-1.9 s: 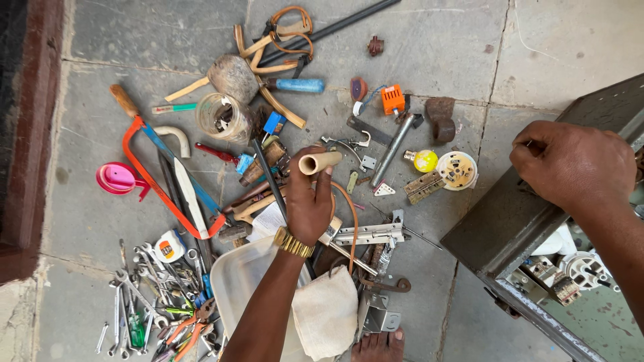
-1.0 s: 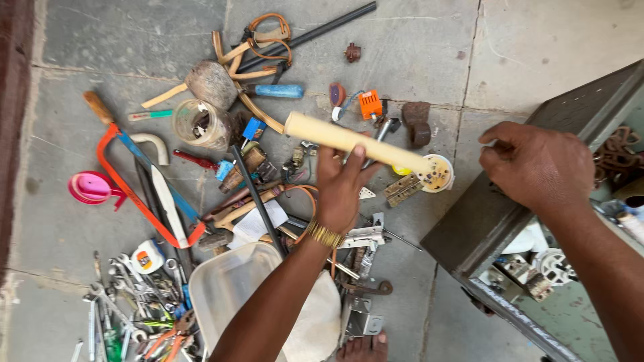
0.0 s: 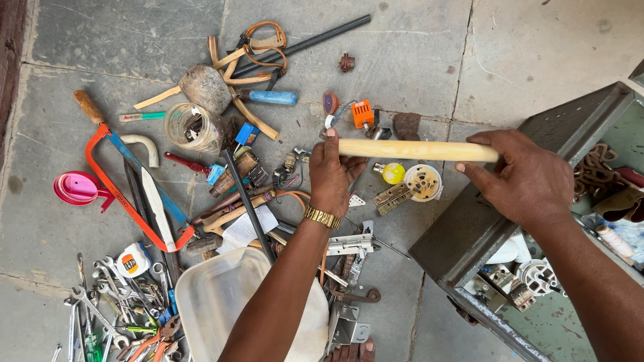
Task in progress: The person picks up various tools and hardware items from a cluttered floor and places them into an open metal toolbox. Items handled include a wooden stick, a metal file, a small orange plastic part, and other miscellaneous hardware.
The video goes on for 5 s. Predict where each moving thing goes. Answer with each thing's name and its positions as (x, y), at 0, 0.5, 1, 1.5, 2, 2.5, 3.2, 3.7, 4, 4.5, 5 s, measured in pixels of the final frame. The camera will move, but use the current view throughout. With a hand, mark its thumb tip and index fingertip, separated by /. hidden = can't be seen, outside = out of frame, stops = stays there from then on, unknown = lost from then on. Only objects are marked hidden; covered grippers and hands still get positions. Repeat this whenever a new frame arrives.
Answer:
cream plastic pipe: (417, 151) (427, 157) (415, 169) (414, 167) (416, 176) (427, 164) (412, 158) (447, 178) (431, 165) (469, 79) (501, 61)
left hand: (335, 132)/(346, 142) (349, 164)/(345, 169) (362, 178)/(370, 181) (367, 180)/(371, 180) (364, 176)/(370, 185) (354, 171)/(363, 175) (347, 154)/(342, 138) (433, 218)/(428, 193) (405, 192)/(395, 164) (490, 265)/(483, 210) (525, 238)/(507, 225)
right hand: (458, 170)/(474, 142) (441, 153)/(452, 135) (425, 150)/(434, 142) (413, 159)/(421, 153) (428, 155)/(436, 151) (469, 158)/(497, 154) (455, 188)/(470, 167) (471, 166)/(468, 140) (464, 163)/(462, 137) (495, 141)/(516, 112) (520, 134)/(538, 115)

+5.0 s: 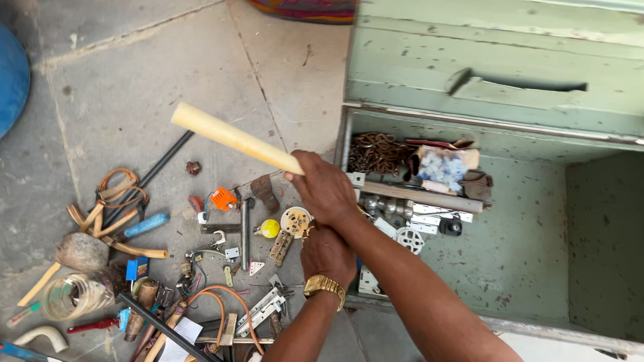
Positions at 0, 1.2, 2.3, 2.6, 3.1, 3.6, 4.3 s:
cream plastic pipe: (247, 143) (399, 187) (397, 188) (397, 188) (413, 196) stops
left hand: (353, 236)/(342, 232) (345, 219)/(327, 192) (344, 220)/(325, 193) (344, 221)/(326, 193) (342, 219)/(318, 198) (347, 226)/(331, 217) (347, 231)/(337, 223)
right hand: (291, 176)/(298, 159) (430, 203)/(429, 187) (428, 206)/(425, 185) (428, 202)/(422, 187) (363, 197)/(364, 173) (297, 192)/(296, 175) (309, 193)/(311, 202)

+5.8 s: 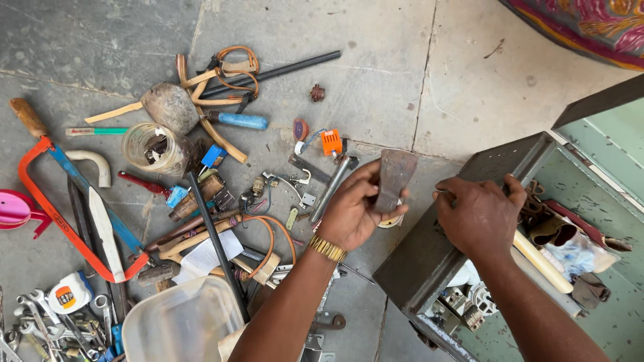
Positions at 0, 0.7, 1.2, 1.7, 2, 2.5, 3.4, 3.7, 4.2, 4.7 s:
rusty axe head: (394, 178) (381, 194) (372, 193) (368, 205) (363, 207) (355, 204) (351, 207) (351, 212) (352, 213) (369, 211)
left hand: (373, 186)/(390, 161) (378, 185)/(387, 180) (370, 185)/(372, 167) (366, 195)/(370, 181) (364, 195)/(364, 173) (371, 200)/(358, 167) (341, 190)/(366, 178) (333, 193)/(372, 185) (334, 195)/(365, 183) (354, 192)/(384, 179)

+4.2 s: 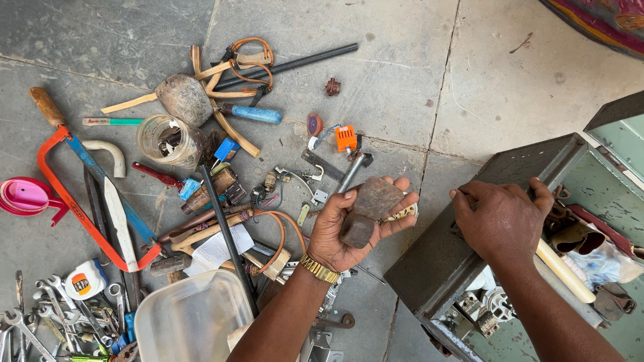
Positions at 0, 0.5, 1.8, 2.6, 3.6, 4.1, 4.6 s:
rusty axe head: (369, 211) (386, 210) (424, 177) (489, 166) (555, 164) outside (557, 190)
left hand: (352, 191)/(383, 181) (371, 189)/(402, 177) (432, 173)/(432, 151) (461, 235)/(466, 201) (491, 241)/(468, 210) (491, 235)/(464, 200) (486, 234)/(459, 199)
right hand: (458, 195)/(466, 199) (458, 193)/(463, 197) (457, 187)/(471, 194) (466, 183)/(496, 171) (517, 186)/(529, 169) outside (525, 194)/(534, 190)

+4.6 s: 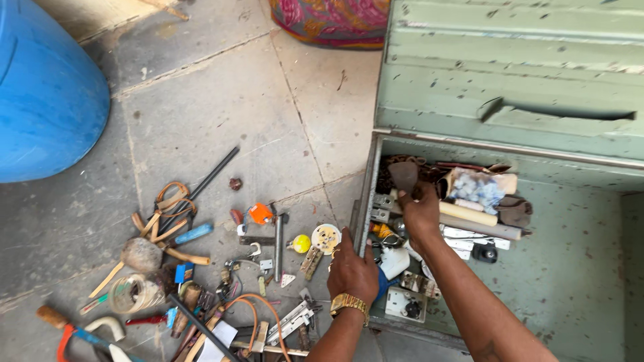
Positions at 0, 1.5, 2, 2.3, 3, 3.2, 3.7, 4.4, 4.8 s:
rusty axe head: (406, 179) (387, 188) (387, 188) (387, 188) (387, 188) (387, 188) (387, 188) (387, 188) hidden
left hand: (368, 242)/(343, 226) (367, 246)/(343, 230) (362, 244)/(338, 229) (362, 245)/(338, 231) (365, 242)/(341, 231) (366, 245)/(341, 232) (364, 243)/(340, 232) (377, 266)/(356, 253) (330, 269)/(324, 253)
right hand: (400, 190)/(409, 181) (421, 207)/(420, 201) outside/(435, 352) outside outside outside outside/(430, 346) (325, 226)/(330, 225) (332, 232)/(333, 230)

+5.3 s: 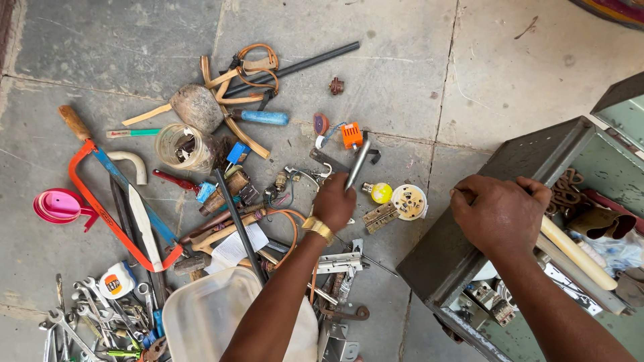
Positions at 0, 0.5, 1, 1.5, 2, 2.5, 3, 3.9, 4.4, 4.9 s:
short steel tube: (357, 167) (359, 177) (401, 184) (400, 131) (386, 137) (396, 158) (417, 165) (478, 125) (495, 126) (542, 229)
left hand: (353, 189)/(349, 180) (358, 197)/(366, 181) (397, 195)/(402, 177) (382, 164)/(389, 132) (378, 166)/(378, 151) (395, 155)/(407, 160) (431, 169)/(431, 171) (504, 259)/(492, 224) (494, 238)/(470, 199) (481, 229)/(463, 194)
right hand: (459, 193)/(461, 194) (458, 195)/(464, 198) (456, 196)/(460, 197) (461, 196)/(462, 197) (464, 193)/(466, 194) (459, 189)/(466, 197) (449, 189)/(462, 170) (488, 168)/(498, 174) (510, 174)/(516, 163) (573, 264)/(579, 254)

